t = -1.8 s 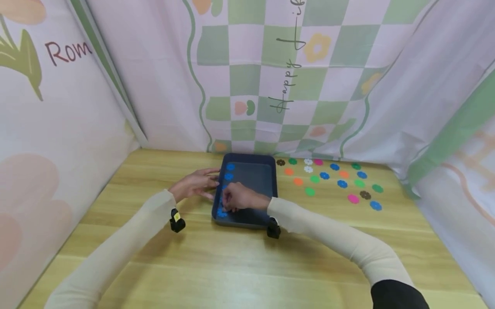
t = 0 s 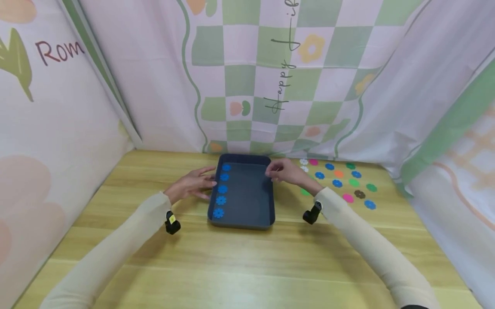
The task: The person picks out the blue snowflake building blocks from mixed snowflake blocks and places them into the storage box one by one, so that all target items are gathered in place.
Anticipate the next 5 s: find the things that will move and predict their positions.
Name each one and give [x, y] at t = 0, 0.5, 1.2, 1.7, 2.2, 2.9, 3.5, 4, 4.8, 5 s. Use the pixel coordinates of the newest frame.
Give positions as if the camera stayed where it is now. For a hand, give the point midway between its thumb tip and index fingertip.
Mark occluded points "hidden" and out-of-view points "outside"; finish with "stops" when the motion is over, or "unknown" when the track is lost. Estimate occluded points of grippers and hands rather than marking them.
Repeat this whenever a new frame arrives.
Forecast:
blue snowflake block: [319, 175] [319, 175] [319, 175] [319, 174] [319, 175] [309, 168] [282, 160] [253, 160] [238, 168] [238, 169]
right hand: [278, 174] [302, 165] [325, 165] [328, 173] [328, 176] [322, 166] [295, 158] [267, 160] [252, 169] [252, 170]

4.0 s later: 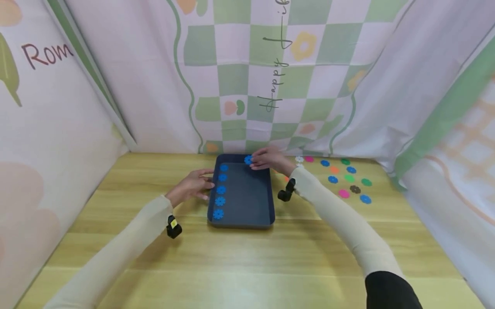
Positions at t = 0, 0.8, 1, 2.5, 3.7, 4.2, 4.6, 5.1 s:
blue snowflake block: [248, 160] [234, 168] [234, 169] [230, 167] stops
right hand: [262, 159] [248, 169] [248, 169] [283, 156] [346, 173] [341, 180] stops

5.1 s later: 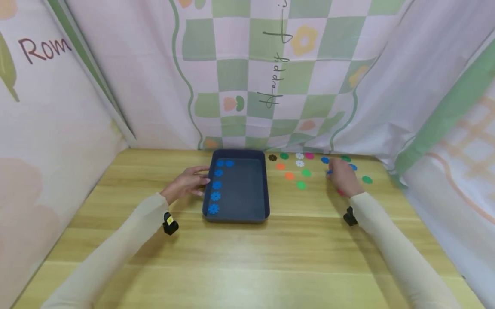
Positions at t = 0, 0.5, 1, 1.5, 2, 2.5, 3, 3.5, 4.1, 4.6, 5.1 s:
blue snowflake block: [329, 173] [312, 167] [279, 164] [250, 159] [235, 168] [229, 173] stops
right hand: [339, 174] [321, 165] [289, 161] [261, 155] [248, 165] [243, 172] [244, 173] [245, 171] [267, 161] [299, 157] [329, 154]

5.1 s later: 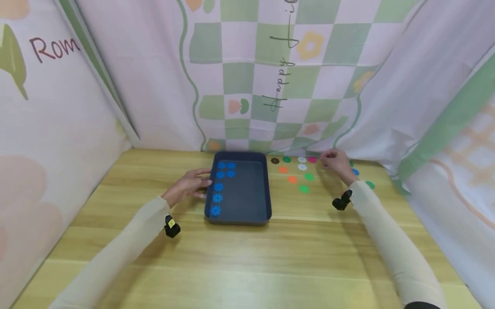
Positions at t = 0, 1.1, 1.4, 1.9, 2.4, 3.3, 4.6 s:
blue snowflake block: hidden [327, 164] [326, 165] [321, 165] [309, 160] [252, 173] [233, 185]
right hand: [331, 158] [337, 164] [336, 164] [335, 164] [320, 158] [264, 170] [246, 184]

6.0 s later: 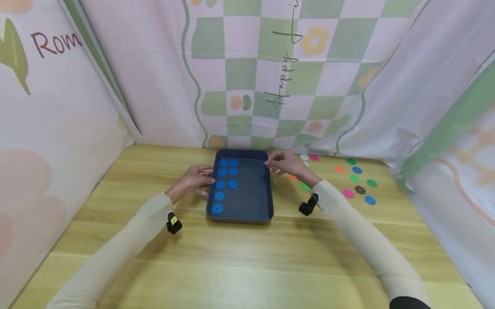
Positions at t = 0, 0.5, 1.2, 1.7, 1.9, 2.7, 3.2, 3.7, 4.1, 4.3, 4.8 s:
blue snowflake block: [357, 170] [357, 170] [357, 170] [357, 170] [357, 170] [355, 168] [344, 164] [308, 162] [287, 165] [272, 168] [247, 185]
right hand: [277, 164] [313, 162] [352, 158] [369, 160] [369, 165] [366, 171] [358, 162] [321, 161] [300, 164] [286, 166] [260, 181]

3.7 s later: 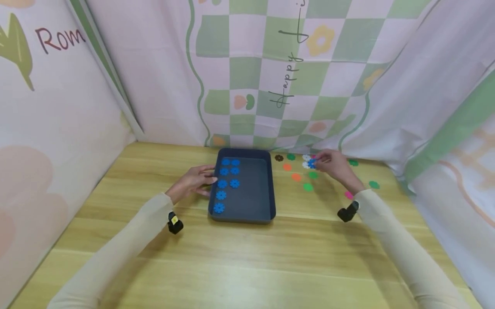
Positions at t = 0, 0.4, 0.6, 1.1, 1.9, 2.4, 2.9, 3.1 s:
blue snowflake block: [312, 163] [290, 166] [275, 168] [250, 184] [235, 196] stops
right hand: [324, 162] [303, 164] [289, 166] [263, 181] [248, 194] [247, 193] [253, 189] [257, 187]

